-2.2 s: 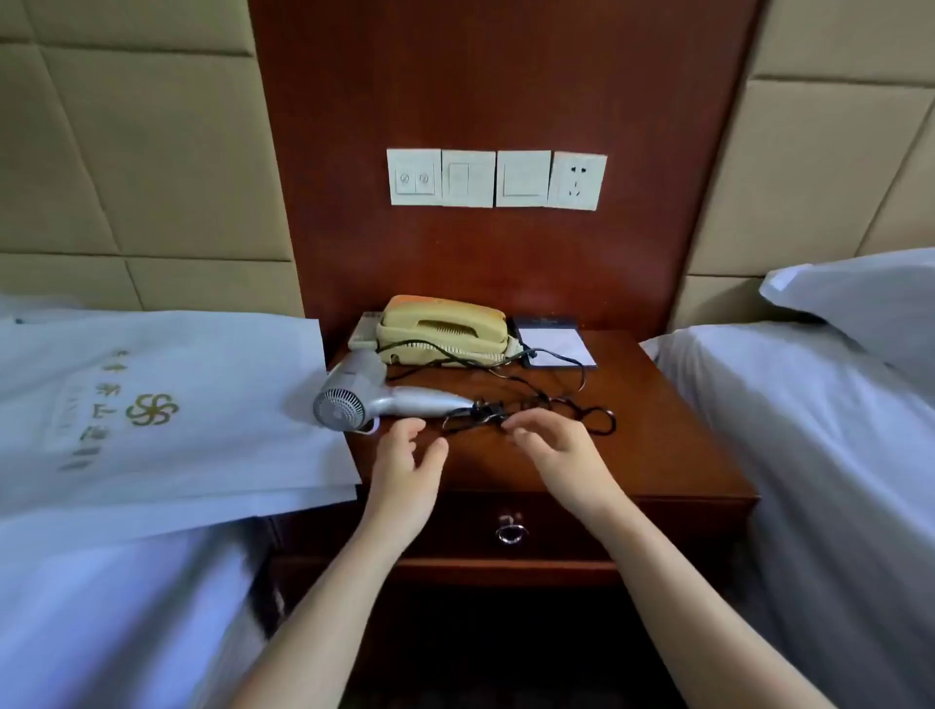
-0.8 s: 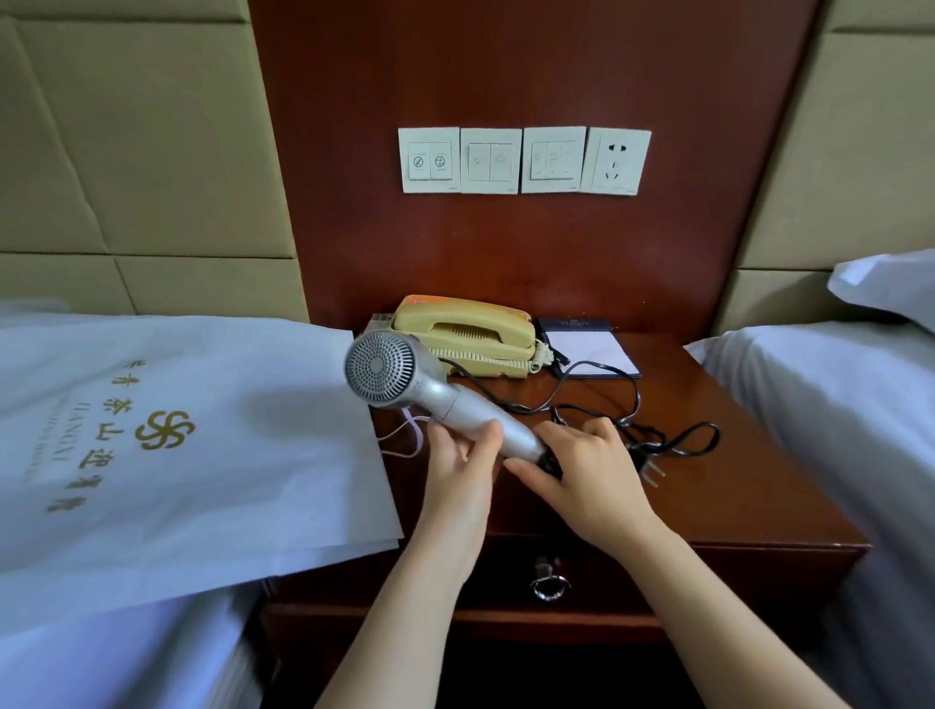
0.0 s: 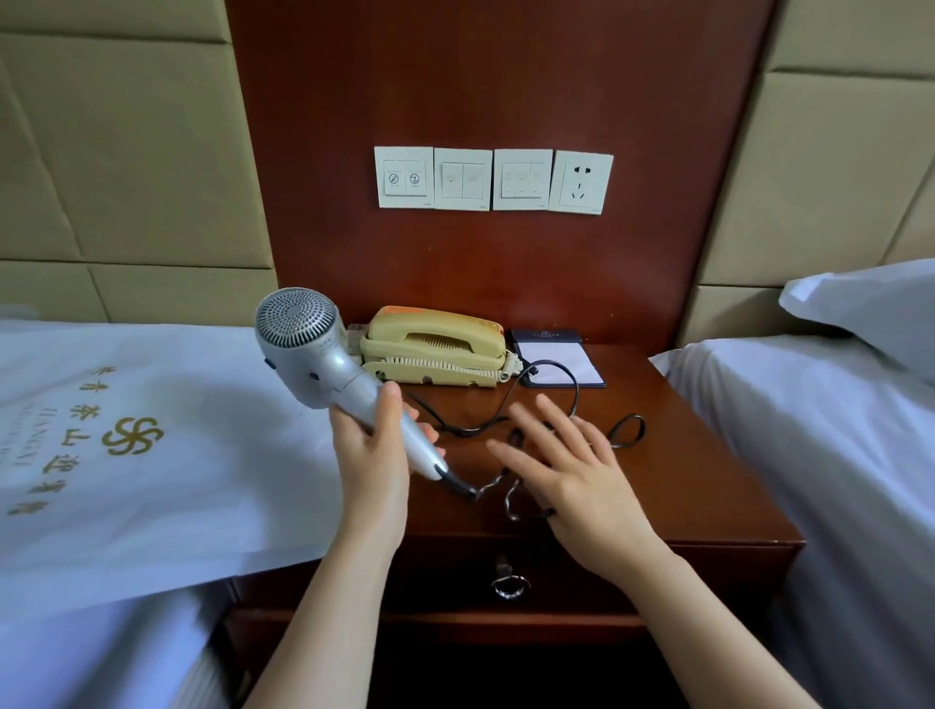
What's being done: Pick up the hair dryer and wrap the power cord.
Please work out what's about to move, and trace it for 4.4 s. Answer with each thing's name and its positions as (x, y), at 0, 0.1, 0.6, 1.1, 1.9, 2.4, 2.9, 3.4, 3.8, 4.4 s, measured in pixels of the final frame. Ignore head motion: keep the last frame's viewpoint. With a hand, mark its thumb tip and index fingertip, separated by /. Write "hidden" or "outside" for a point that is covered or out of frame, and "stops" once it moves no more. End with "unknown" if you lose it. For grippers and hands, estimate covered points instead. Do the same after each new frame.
silver hair dryer with black cord: (342, 380) (322, 389) (310, 389) (395, 392) (313, 393) (319, 362) (364, 353) (452, 391) (488, 429) (505, 443)
left hand: (389, 380)/(385, 384) (367, 384)/(372, 394) (354, 381)/(355, 388) (440, 405)/(431, 415) (356, 382)/(359, 403) (363, 392)/(350, 395) (396, 413)/(381, 397) (455, 443)/(449, 413) (475, 467)/(480, 456) (494, 475)/(482, 480)
right hand: (563, 495)/(496, 440) (540, 475)/(497, 425) (549, 423)/(564, 438) (544, 460)/(566, 455) (457, 502)/(502, 522) (517, 470)/(568, 476) (554, 484)/(586, 493) (550, 401)/(600, 421) (549, 386)/(602, 404) (540, 394)/(583, 404)

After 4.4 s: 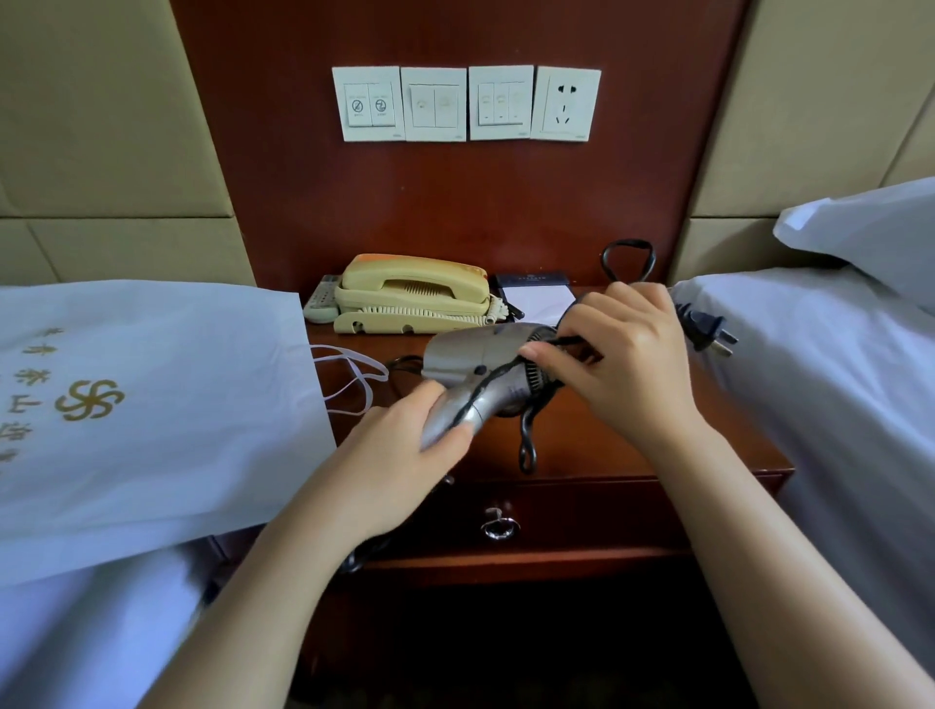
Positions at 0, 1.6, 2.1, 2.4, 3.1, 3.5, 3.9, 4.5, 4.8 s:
silver hair dryer with black cord: (485, 383) (499, 406) (409, 334) (374, 319) (380, 305) (375, 314) (352, 314) (480, 400) (525, 459)
left hand: (476, 419)/(465, 425) (406, 423)/(422, 437) (357, 408)/(411, 414) (381, 389)/(376, 389) (421, 348)/(384, 365) (375, 338)/(362, 358) (347, 345)/(327, 339) (413, 413)/(418, 447) (465, 434)/(456, 490)
right hand: (523, 330)/(569, 341) (580, 339)/(596, 362) (545, 361)/(558, 381) (536, 367)/(547, 380) (400, 397)/(419, 382) (465, 386)/(500, 401) (555, 343)/(596, 372) (608, 307)/(639, 341) (601, 345)/(637, 373)

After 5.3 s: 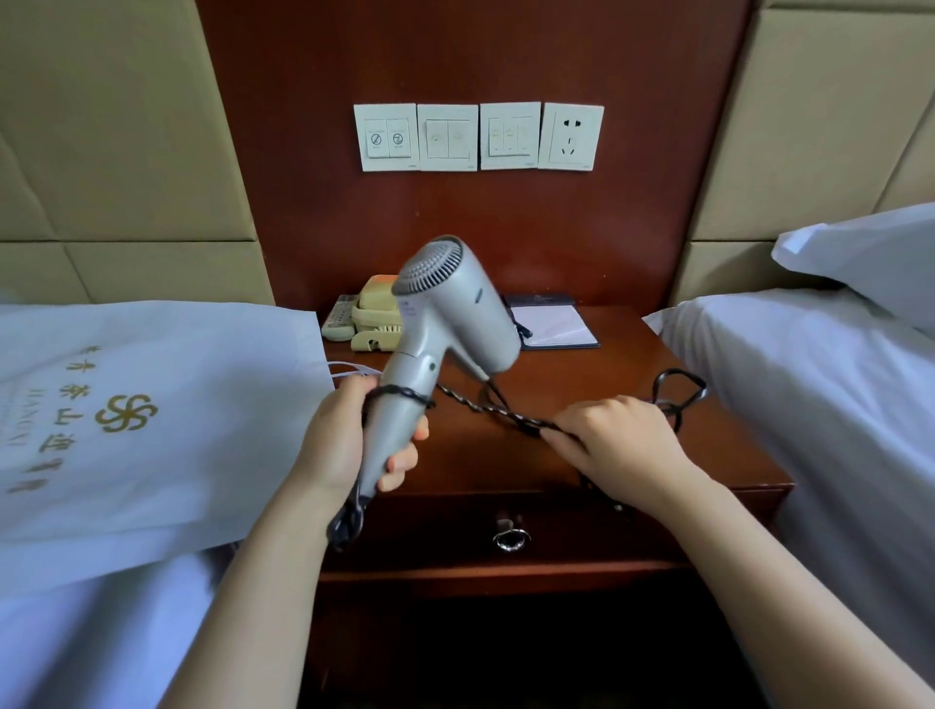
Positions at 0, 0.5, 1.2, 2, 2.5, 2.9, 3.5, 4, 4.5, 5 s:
silver hair dryer with black cord: (430, 336) (427, 348) (472, 355) (393, 378) (477, 423) (493, 389) (437, 373) (540, 452) (454, 334) (418, 339)
left hand: (384, 380)/(424, 411) (425, 379)/(416, 374) (455, 382)/(442, 404) (362, 401)/(362, 420) (416, 415)/(410, 466) (453, 370)/(460, 418) (409, 359)/(419, 400) (478, 430)/(470, 474) (436, 366)/(464, 406) (432, 377)/(417, 363)
right hand: (545, 428)/(577, 449) (505, 435)/(537, 452) (448, 418)/(491, 442) (598, 320)/(643, 368) (586, 358)/(601, 388) (587, 404)/(559, 327) (513, 420)/(521, 442) (616, 302)/(647, 361) (573, 367)/(597, 405) (500, 407)/(531, 425)

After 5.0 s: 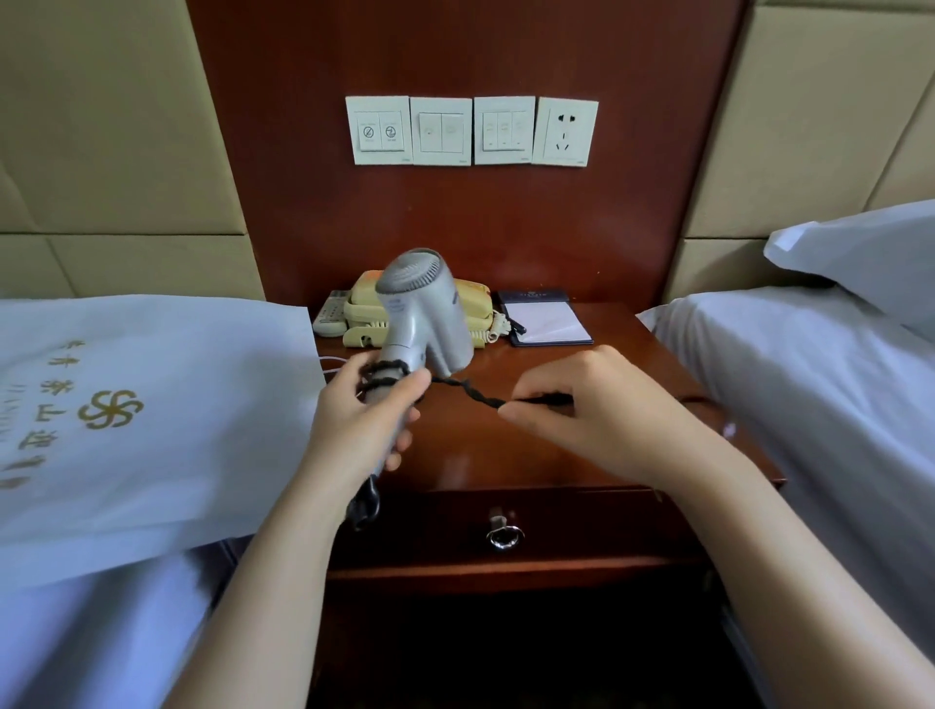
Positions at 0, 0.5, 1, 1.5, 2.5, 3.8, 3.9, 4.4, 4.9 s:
silver hair dryer with black cord: (412, 333) (502, 348) (491, 406) (535, 454) (377, 331) (435, 378) (448, 392) (450, 382) (416, 381)
left hand: (426, 372)/(411, 358) (471, 399)/(466, 417) (449, 408)/(469, 425) (485, 437)/(475, 478) (371, 355)/(399, 386) (430, 405)/(414, 408) (453, 423)/(425, 424) (444, 388)/(413, 419) (402, 387)/(388, 413)
right hand: (495, 401)/(526, 420) (453, 391)/(475, 417) (522, 408)/(580, 433) (574, 350)/(641, 378) (475, 491)/(500, 483) (486, 353)/(504, 383) (478, 353)/(495, 383) (479, 373)/(501, 392) (518, 424)/(522, 394)

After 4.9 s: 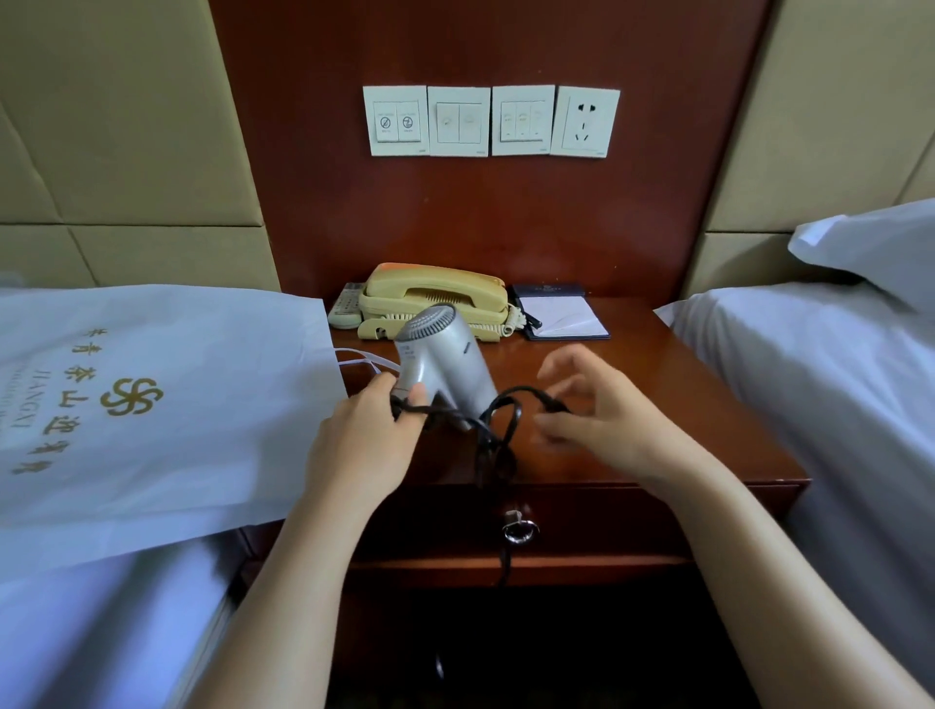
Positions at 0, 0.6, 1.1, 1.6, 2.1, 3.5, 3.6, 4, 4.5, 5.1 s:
silver hair dryer with black cord: (432, 373) (449, 371) (461, 367) (447, 373) (409, 345) (504, 428) (470, 378) (359, 338) (406, 361) (448, 373)
left hand: (419, 379)/(403, 405) (444, 389)/(420, 399) (463, 378)/(437, 397) (444, 377)/(419, 391) (405, 366)/(375, 373) (491, 400)/(450, 452) (438, 360)/(463, 435) (343, 366)/(400, 395) (429, 403)/(404, 383) (433, 417)/(440, 423)
right hand: (535, 418)/(539, 387) (597, 344)/(598, 348) (510, 396)/(510, 388) (500, 450)/(500, 461) (537, 445)/(575, 484) (615, 329)/(620, 363) (611, 338)/(625, 371) (559, 408)/(598, 433) (538, 364)/(546, 391) (431, 416)/(451, 447)

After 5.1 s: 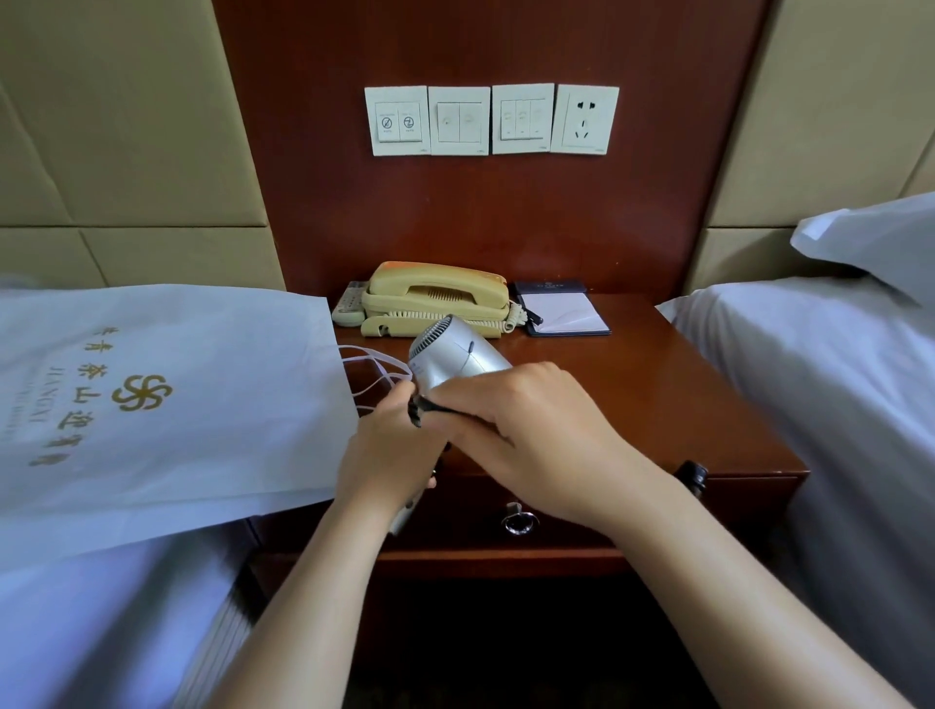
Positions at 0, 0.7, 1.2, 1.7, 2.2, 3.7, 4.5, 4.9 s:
silver hair dryer with black cord: (447, 365) (514, 451) (450, 386) (447, 374) (491, 379) (414, 313) (395, 340) (459, 360)
left hand: (434, 410)/(440, 415) (479, 416)/(454, 457) (427, 359)/(460, 390) (401, 370)/(424, 405) (515, 460)/(507, 398) (433, 390)/(385, 333) (398, 408)/(370, 343) (439, 411)/(426, 381)
right hand: (429, 406)/(448, 436) (559, 344)/(613, 370) (550, 390)/(594, 424) (436, 441)/(479, 466) (490, 383)/(521, 410) (514, 472)/(524, 484) (484, 437)/(523, 453) (449, 450)/(472, 460)

